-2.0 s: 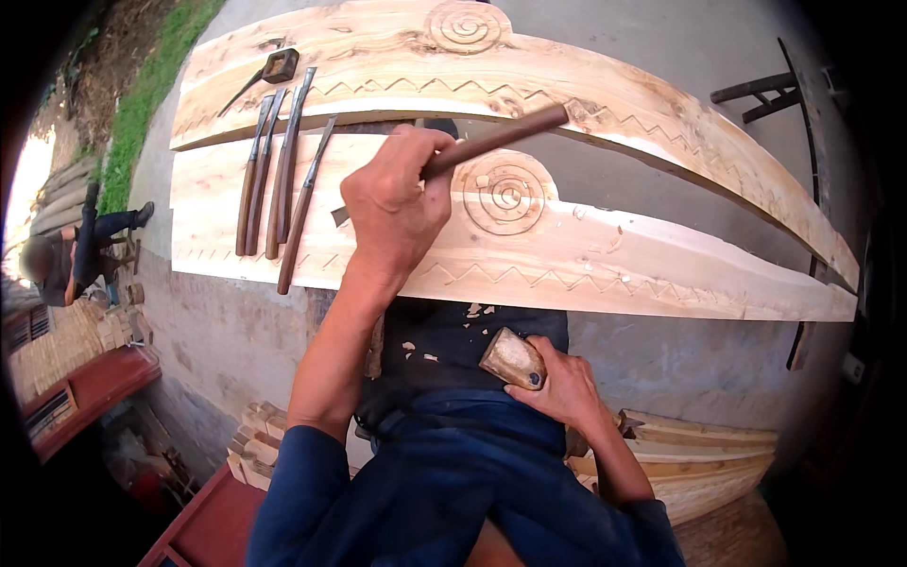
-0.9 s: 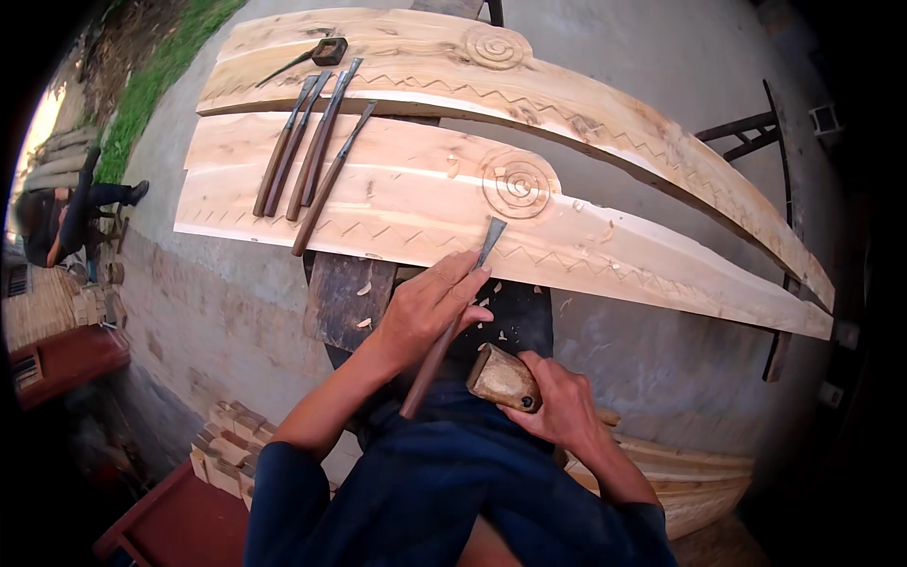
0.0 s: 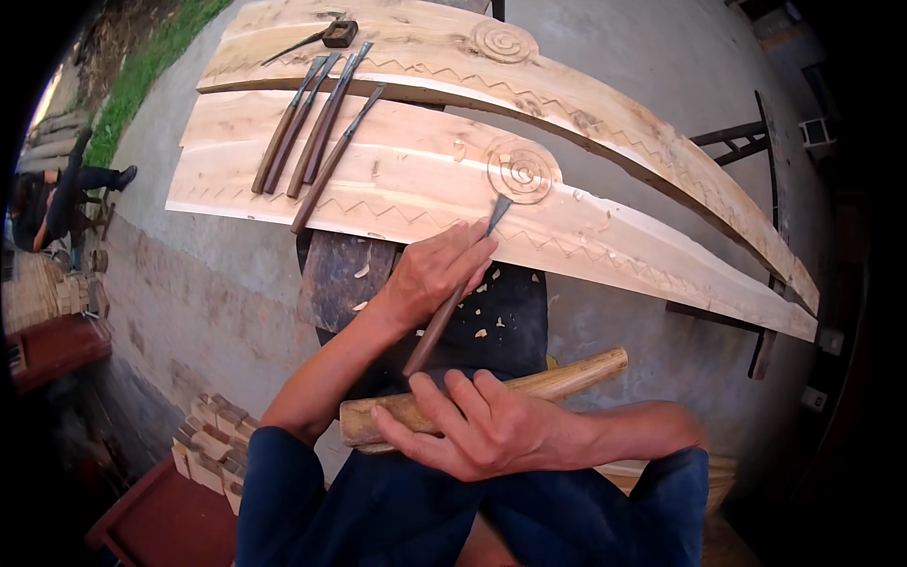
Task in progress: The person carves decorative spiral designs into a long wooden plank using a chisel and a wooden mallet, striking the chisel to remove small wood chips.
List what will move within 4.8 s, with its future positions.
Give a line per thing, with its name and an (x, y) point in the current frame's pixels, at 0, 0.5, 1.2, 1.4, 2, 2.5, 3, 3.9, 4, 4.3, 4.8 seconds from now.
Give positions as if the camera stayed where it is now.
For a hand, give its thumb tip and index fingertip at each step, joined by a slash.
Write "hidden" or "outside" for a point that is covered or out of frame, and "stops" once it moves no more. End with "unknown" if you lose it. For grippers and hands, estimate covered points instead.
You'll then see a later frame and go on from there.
wood-handled flat chisel: (458, 291) (457, 285) (458, 282) (459, 279) (456, 272) (463, 293) (475, 297) (492, 294) stops
wooden mallet: (482, 398) (469, 437) (488, 413) (492, 406) (501, 393) (529, 398) (547, 412) (542, 413) (543, 415) (541, 410) (542, 417)
left hand: (480, 262)/(491, 242) (479, 255)/(492, 240) (478, 251)/(490, 236) (481, 249)/(493, 236) (480, 235)/(484, 218) (485, 257)/(498, 238) (496, 264)/(506, 246) (505, 260)/(513, 243) stops
right hand: (429, 424)/(386, 407) (398, 433)/(354, 407) (422, 395)/(389, 362) (418, 412)/(382, 379) (446, 386)/(404, 358) (500, 402)/(457, 386) (520, 413)/(486, 406) (511, 410)/(474, 405) (510, 412)/(473, 407) (506, 409)/(471, 410) (515, 409)/(481, 412)

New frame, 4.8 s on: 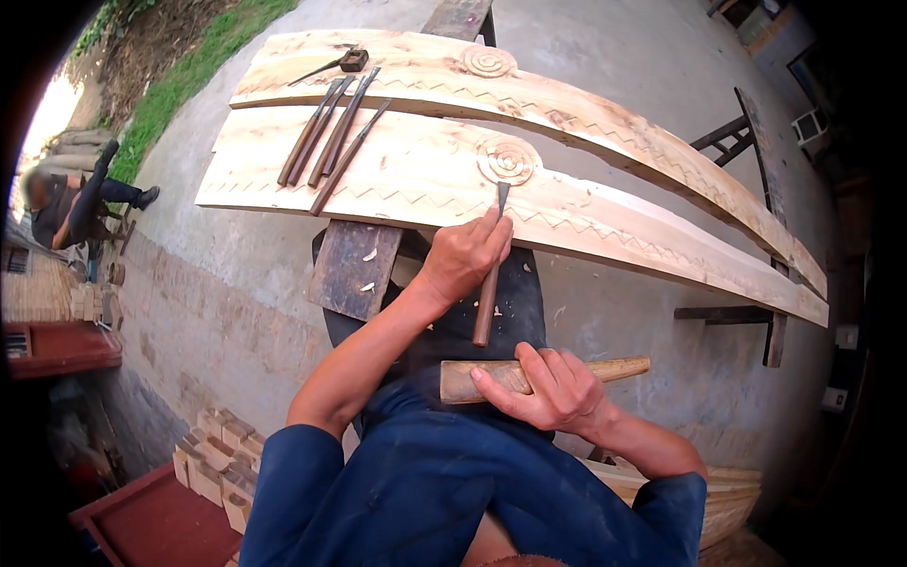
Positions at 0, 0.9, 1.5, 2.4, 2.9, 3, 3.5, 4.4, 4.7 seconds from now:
wood-handled flat chisel: (493, 268) (500, 266) (501, 263) (425, 211) (493, 272) (492, 273) (498, 272) (507, 273) (507, 272)
wooden mallet: (540, 376) (540, 392) (556, 361) (543, 377) (540, 381) (538, 382) (535, 388) (551, 366) (550, 368)
left hand: (501, 239)/(506, 218) (507, 234)/(509, 217) (506, 233)/(509, 218) (456, 166)/(454, 153) (505, 241)/(511, 225) (505, 241)/(510, 224) (508, 242)/(514, 224) stops
right hand: (513, 373)/(477, 367) (520, 380)/(487, 382) (538, 360)/(535, 348) (530, 369)/(546, 348) (521, 379)/(542, 351) (521, 378)/(541, 350) (524, 376)/(535, 358) (542, 356)/(541, 350) (541, 360)/(541, 353)

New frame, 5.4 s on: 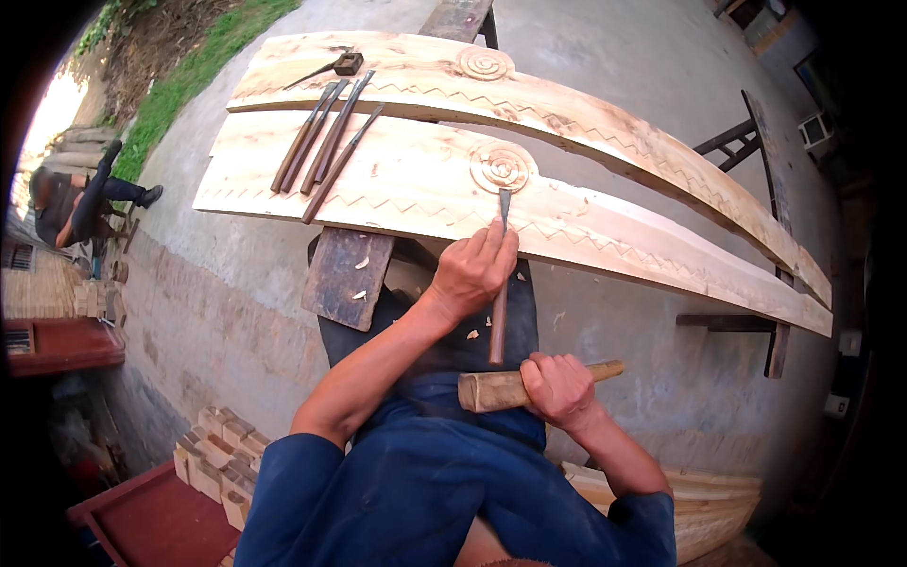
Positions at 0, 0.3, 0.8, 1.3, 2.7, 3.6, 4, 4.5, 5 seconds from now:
wood-handled flat chisel: (502, 279) (502, 278) (506, 277) (522, 269) (518, 277) (521, 246) (432, 212) (483, 208) (466, 197)
wooden mallet: (536, 384) (541, 376) (534, 404) (554, 376) (551, 377) (558, 384) (611, 306) (627, 232) (618, 226)
left hand: (509, 245)/(512, 227) (506, 246)/(510, 228) (509, 245)/(512, 226) (518, 234)/(515, 222) (523, 248)/(519, 236) (523, 196)/(505, 209) (446, 162)/(423, 171) (486, 208)/(501, 185) (460, 195)/(468, 181)
right hand: (529, 373)/(528, 365) (528, 373)/(528, 365) (532, 375)/(534, 369) (540, 367)/(555, 350) (537, 370)/(558, 364) (541, 374)/(574, 357) (585, 320)/(624, 292) (616, 251)/(646, 221) (606, 246)/(635, 215)

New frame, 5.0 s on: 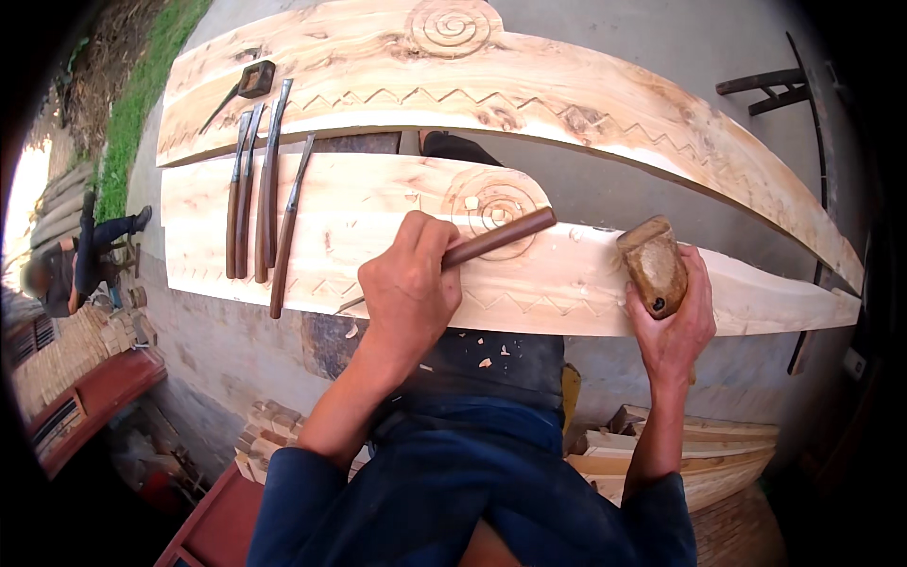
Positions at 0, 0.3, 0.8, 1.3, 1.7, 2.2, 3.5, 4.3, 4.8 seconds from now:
wood-handled flat chisel: (452, 258) (489, 271) (511, 381) (489, 301) (502, 382) (308, 368) (360, 223) (360, 283) (368, 269)
wooden mallet: (656, 272) (656, 272) (656, 272) (658, 279) (659, 273) (661, 260) (665, 292) (659, 283) (626, 286)
left hand: (445, 251)/(452, 239) (492, 261)/(507, 244) (528, 381)/(535, 362) (496, 291)/(499, 231) (521, 394)/(529, 357) (358, 360)/(336, 336) (375, 235)/(415, 244) (362, 269)/(377, 257) (371, 254)/(389, 244)
right hand: (638, 285)/(680, 253) (638, 285)/(680, 253) (638, 286)/(678, 254) (639, 293)/(681, 257) (641, 287)/(681, 256) (639, 274)/(685, 240) (508, 268)/(508, 215) (637, 268)/(678, 223) (662, 169)/(604, 163)

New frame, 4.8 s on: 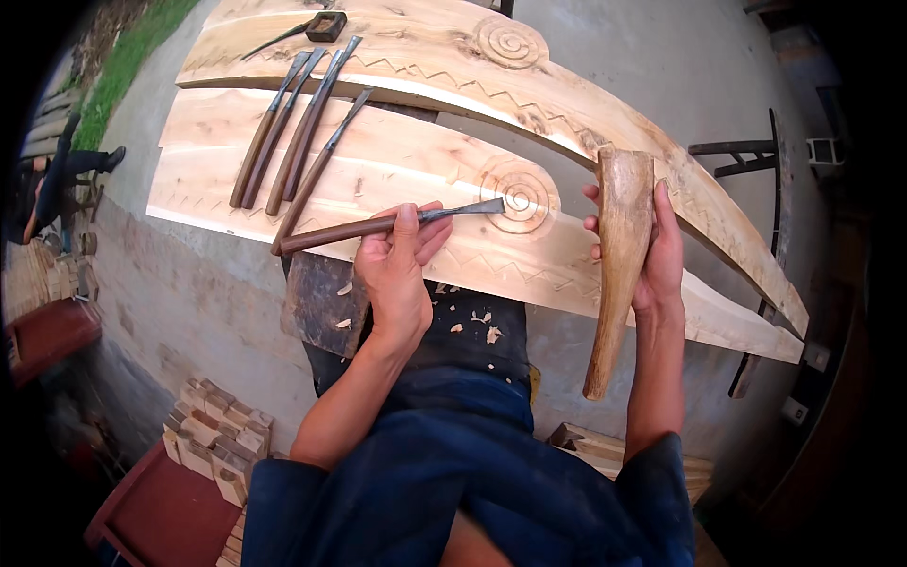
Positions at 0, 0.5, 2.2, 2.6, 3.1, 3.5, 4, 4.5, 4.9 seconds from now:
wooden mallet: (619, 262) (518, 129) (228, 203) (227, 165) (224, 157) (201, 259) (219, 200) (232, 156) (235, 147)
left hand: (401, 206)/(412, 206) (411, 204)/(417, 202) (421, 208)/(430, 216) (428, 217)/(428, 217) (437, 217)/(428, 211) (437, 207)/(426, 200) (430, 213)/(417, 203) (414, 197)/(415, 192) (427, 199)/(426, 204)
right hand: (653, 182)/(606, 174) (481, 125)/(477, 81) (285, 214)/(273, 213) (263, 230)/(253, 230) (264, 226)/(256, 226) (266, 216)/(259, 216) (262, 227)/(255, 227) stops

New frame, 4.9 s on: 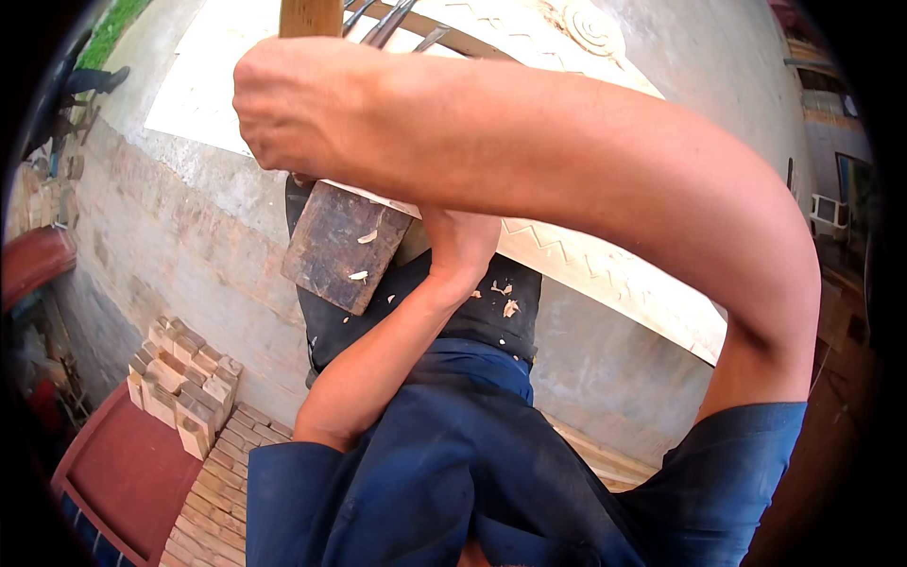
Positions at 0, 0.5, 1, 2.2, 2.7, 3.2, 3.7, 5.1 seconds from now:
wood-handled flat chisel: hidden (565, 278) (480, 291) (481, 272) (489, 271) (492, 268) (493, 265) (493, 260)
wooden mallet: (310, 31) (500, 19) (622, 348) (531, 350) (491, 424) (482, 448) (500, 427) (508, 420)
left hand: (493, 155)/(486, 159) (575, 276)/(565, 252) (515, 280)/(511, 255) (518, 256)/(536, 231) (526, 236)/(542, 228) (530, 234)/(545, 224) (530, 232)/(546, 224) (533, 226)/(544, 217)
right hand: (298, 140)/(291, 140) (510, 68)/(503, 2) (642, 319)/(632, 305) (524, 388)/(538, 326) (461, 424)/(416, 425) (454, 444)/(406, 455) (469, 421)/(419, 412) (488, 409)/(432, 397)

